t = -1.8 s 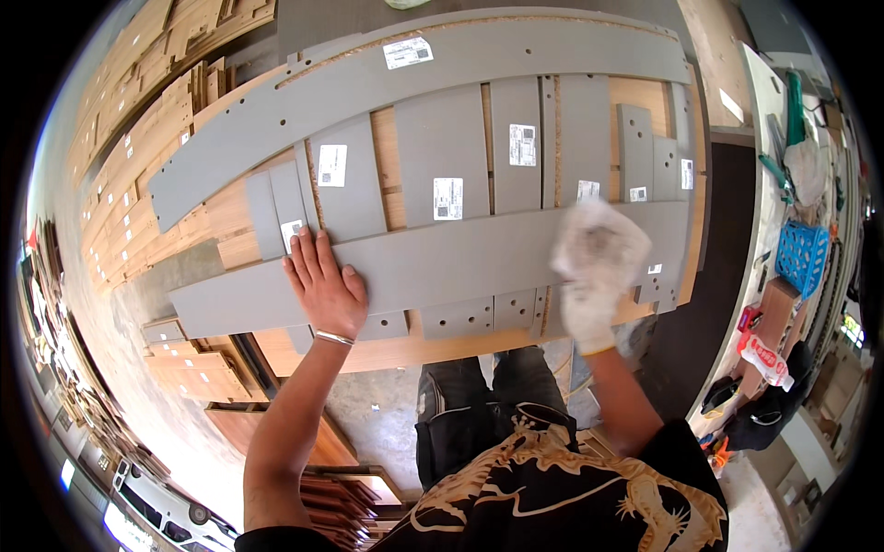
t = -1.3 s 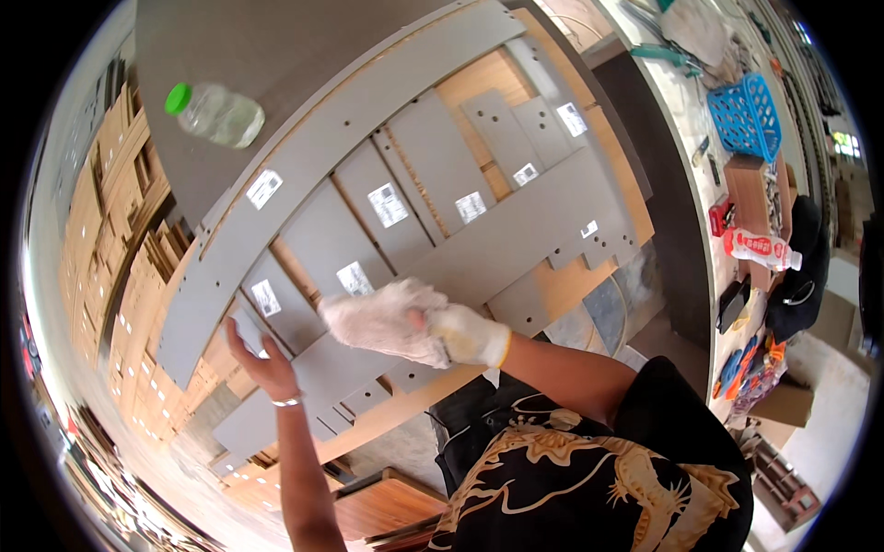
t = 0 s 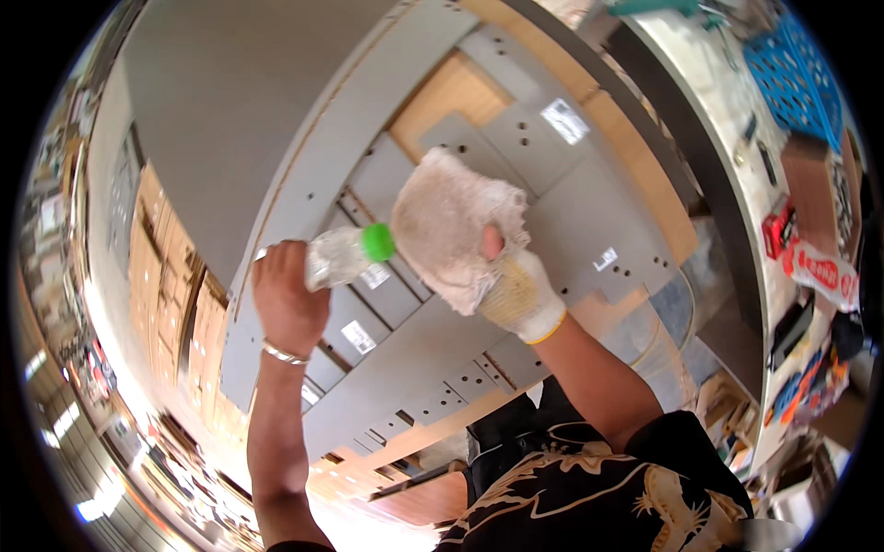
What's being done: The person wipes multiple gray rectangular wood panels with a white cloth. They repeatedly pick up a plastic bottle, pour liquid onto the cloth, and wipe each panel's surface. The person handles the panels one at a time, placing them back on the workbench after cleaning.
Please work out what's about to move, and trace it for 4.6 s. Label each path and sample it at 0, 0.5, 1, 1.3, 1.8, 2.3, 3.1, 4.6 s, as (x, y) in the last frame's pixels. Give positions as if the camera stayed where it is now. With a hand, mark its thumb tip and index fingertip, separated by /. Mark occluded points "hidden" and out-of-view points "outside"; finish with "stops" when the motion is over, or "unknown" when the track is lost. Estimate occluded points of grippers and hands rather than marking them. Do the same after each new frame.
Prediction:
white cloth: (453, 225) (398, 258) (376, 254) (478, 189) (385, 343) (336, 376) (285, 436) (312, 455)
clear plastic bottle with green cap: (336, 257) (310, 324) (245, 276) (233, 262) (239, 271) stops
long plain gray panel: (449, 335) (449, 335) (449, 335) (449, 335) (415, 347) (400, 337) (398, 326) (366, 338)
left hand: (316, 271)/(312, 252) (306, 337)/(302, 328) (278, 269)/(245, 268) (273, 250)/(242, 248) (557, 358)/(548, 329) (448, 328)/(422, 305) (398, 345)/(390, 307) (385, 378)/(377, 348)
right hand: (486, 231)/(460, 220) (427, 248)/(395, 237) (420, 212)/(383, 207) (529, 175)/(486, 153) (424, 369)/(384, 360) (366, 390)/(339, 385) (300, 436)/(283, 439) (331, 465)/(323, 464)

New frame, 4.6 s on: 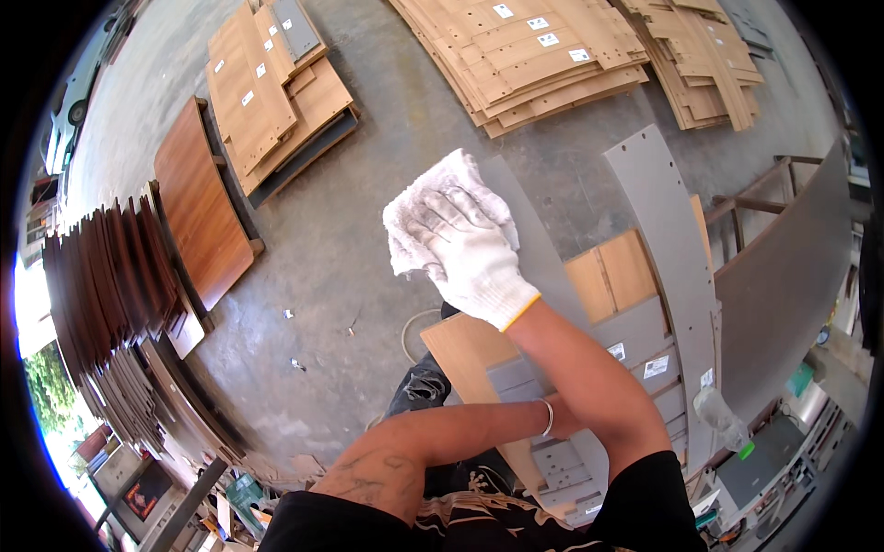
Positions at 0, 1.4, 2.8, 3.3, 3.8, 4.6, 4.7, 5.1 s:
white cloth: (442, 210) (533, 227) (508, 313) (495, 304) (606, 374) (617, 402) (607, 376) (623, 411)
long plain gray panel: (555, 310) (546, 341) (560, 341) (550, 332) (551, 338) (545, 332) (536, 326) (547, 351)
left hand: (587, 428)/(603, 413) (601, 417)/(621, 397) (607, 416)/(618, 404) (585, 424)/(602, 411) (551, 436)/(573, 421) (549, 250)/(532, 241) stops
right hand: (424, 259)/(413, 223) (519, 264)/(514, 220) (490, 347)/(486, 320) (476, 346)/(467, 311) (582, 394)/(592, 365) (594, 395)/(606, 380) (580, 375)/(594, 361) (592, 381)/(612, 370)

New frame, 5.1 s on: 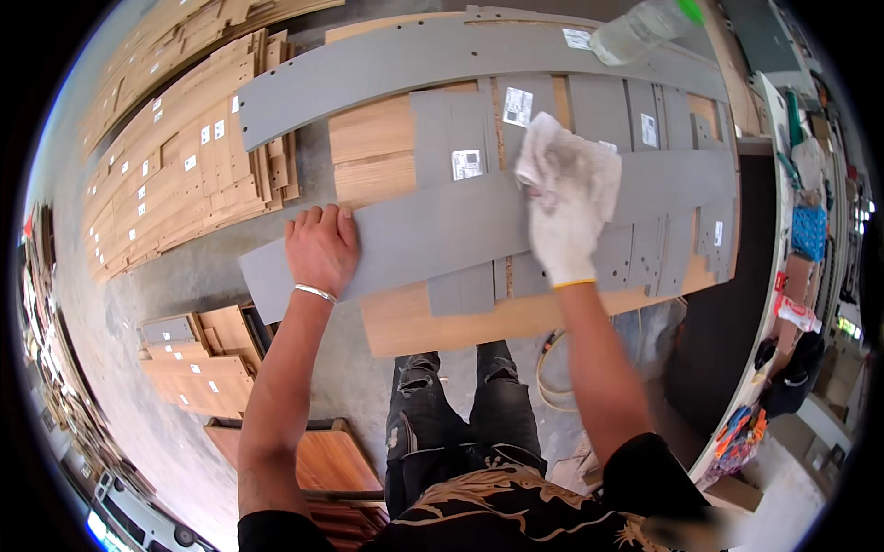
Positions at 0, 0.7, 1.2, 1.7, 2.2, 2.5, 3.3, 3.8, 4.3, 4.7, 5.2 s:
white cloth: (570, 166) (450, 250) (385, 289) (419, 280) (474, 270) (482, 268) (654, 207) (671, 200) (685, 233) (667, 200) (661, 187)
clear plastic bottle with green cap: (641, 29) (641, 29) (641, 29) (641, 29) (641, 29) (641, 29) (641, 29) (641, 29) (646, 28) (692, 115) (700, 117)
long plain gray panel: (500, 215) (513, 205) (479, 219) (472, 219) (518, 207) (548, 202) (583, 190) (602, 182) (657, 181) stops
left hand: (338, 214)/(332, 225) (342, 213)/(333, 225) (348, 215)/(336, 226) (351, 214)/(338, 225) (431, 179)/(425, 162) (473, 146)/(465, 108) (449, 154)/(450, 113) (437, 157)/(444, 115) (609, 52)/(585, 2) (628, 89)/(649, 79) (627, 88)/(654, 93)
right hand: (508, 195)/(511, 164) (449, 268)/(460, 231) (398, 337)/(380, 295) (428, 320)/(413, 280) (472, 311)/(462, 267) (473, 296)/(478, 253) (618, 228)/(627, 202) (655, 211)/(658, 188) (718, 260)/(697, 229) (692, 224)/(669, 197) (688, 205)/(663, 175)

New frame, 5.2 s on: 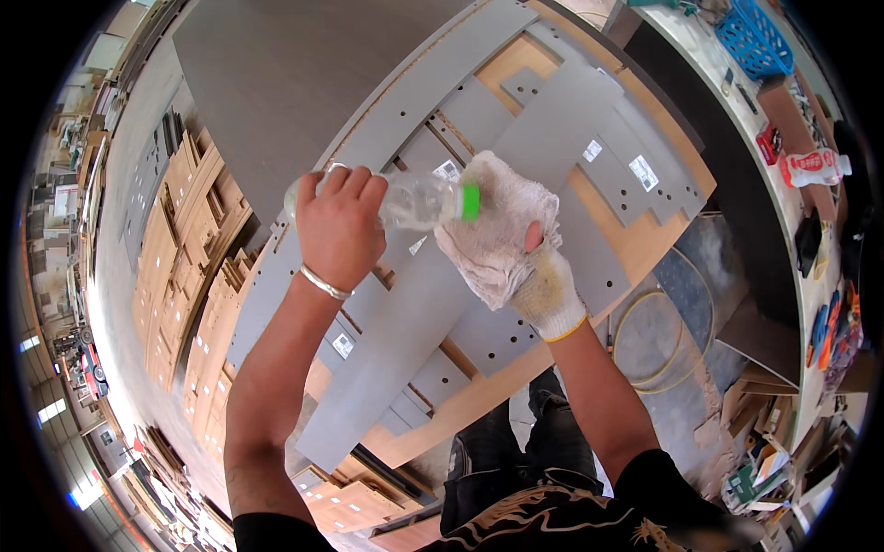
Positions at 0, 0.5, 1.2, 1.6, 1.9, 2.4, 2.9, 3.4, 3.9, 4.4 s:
white cloth: (499, 226) (483, 221) (441, 338) (539, 233) (533, 227) (547, 195) (468, 311) (565, 168) (546, 191) (564, 179)
clear plastic bottle with green cap: (387, 200) (358, 188) (309, 159) stops
long plain gray panel: (439, 283) (439, 283) (458, 265) stops
left hand: (358, 214)/(376, 191) (355, 201)/(342, 169) (346, 349)/(324, 328) (351, 348)/(331, 323) (355, 349)/(344, 321) (354, 348)/(347, 321) (356, 347)/(349, 319) (354, 348)/(350, 321) stops
right hand: (540, 218)/(503, 202) (556, 210)/(509, 194) (446, 368)/(429, 336) (520, 272)/(517, 242) (527, 253)/(524, 232) (525, 250)/(519, 223) (471, 348)/(454, 313) (562, 185)/(569, 153) (551, 211)/(547, 177) (572, 194)/(567, 156)

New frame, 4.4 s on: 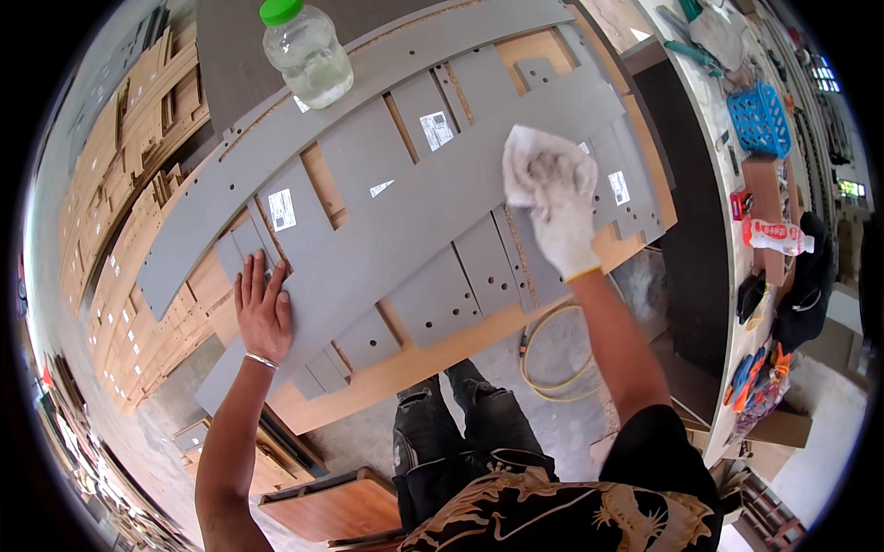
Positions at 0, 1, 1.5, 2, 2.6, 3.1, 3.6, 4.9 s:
white cloth: (548, 168) (510, 200) (487, 214) (382, 303) (418, 274) (332, 349) (363, 263) (431, 171)
long plain gray panel: (412, 218) (395, 235) (382, 248) (361, 260) (361, 267) (402, 237) (405, 246) (431, 212)
left hand: (278, 292)/(280, 260) (287, 284)/(287, 254) (297, 280)/(295, 249) (304, 283)/(303, 252) (308, 280)/(309, 252) (297, 292)/(300, 260) (301, 301)/(299, 269) (368, 341)/(350, 306)
right hand: (551, 185)/(559, 148) (463, 249)/(462, 216) (441, 281)/(429, 240) (382, 343)/(353, 323) (417, 317)/(391, 296) (344, 386)/(313, 360) (380, 276)/(363, 243) (450, 175)/(438, 147)

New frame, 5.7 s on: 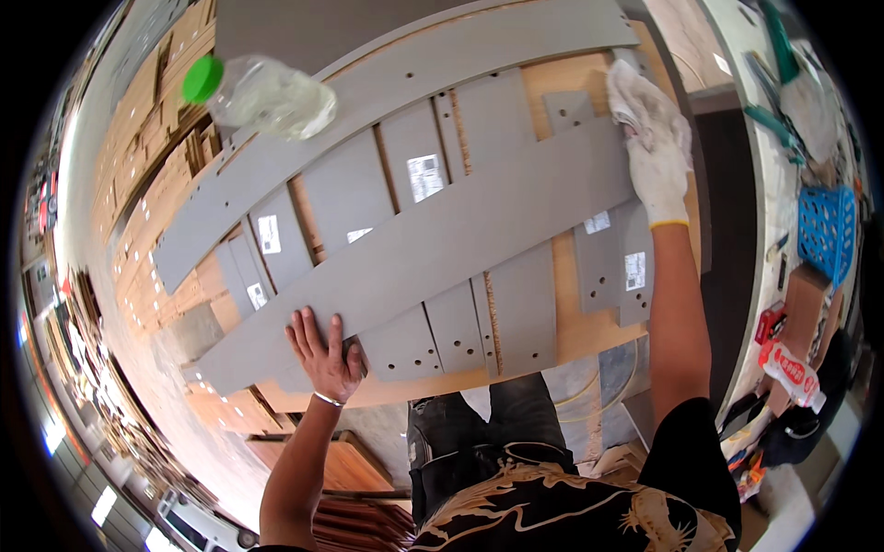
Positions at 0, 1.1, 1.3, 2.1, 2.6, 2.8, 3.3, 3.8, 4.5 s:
white cloth: (645, 105) (312, 262) (245, 307) (292, 268) (260, 292) (215, 334) (275, 372) (247, 371) (616, 213)
long plain gray panel: (435, 241) (327, 301) (328, 287) (319, 299) (317, 295) (312, 296) (308, 302) (313, 303) (340, 295)
left hand: (354, 343)/(335, 311) (384, 337)/(368, 303) (386, 331)/(368, 296) (393, 331)/(379, 297) (403, 321)/(392, 290) (403, 315)/(394, 282) (380, 311)/(372, 276) (404, 322)/(366, 289) (313, 390)/(293, 370)
right hand: (630, 137)/(643, 103) (334, 297)/(299, 278) (264, 335)/(244, 317) (324, 296)/(297, 285) (291, 315)/(259, 305) (230, 351)/(211, 341) (291, 386)/(288, 383) (271, 394)/(253, 388) (622, 253)/(599, 219)

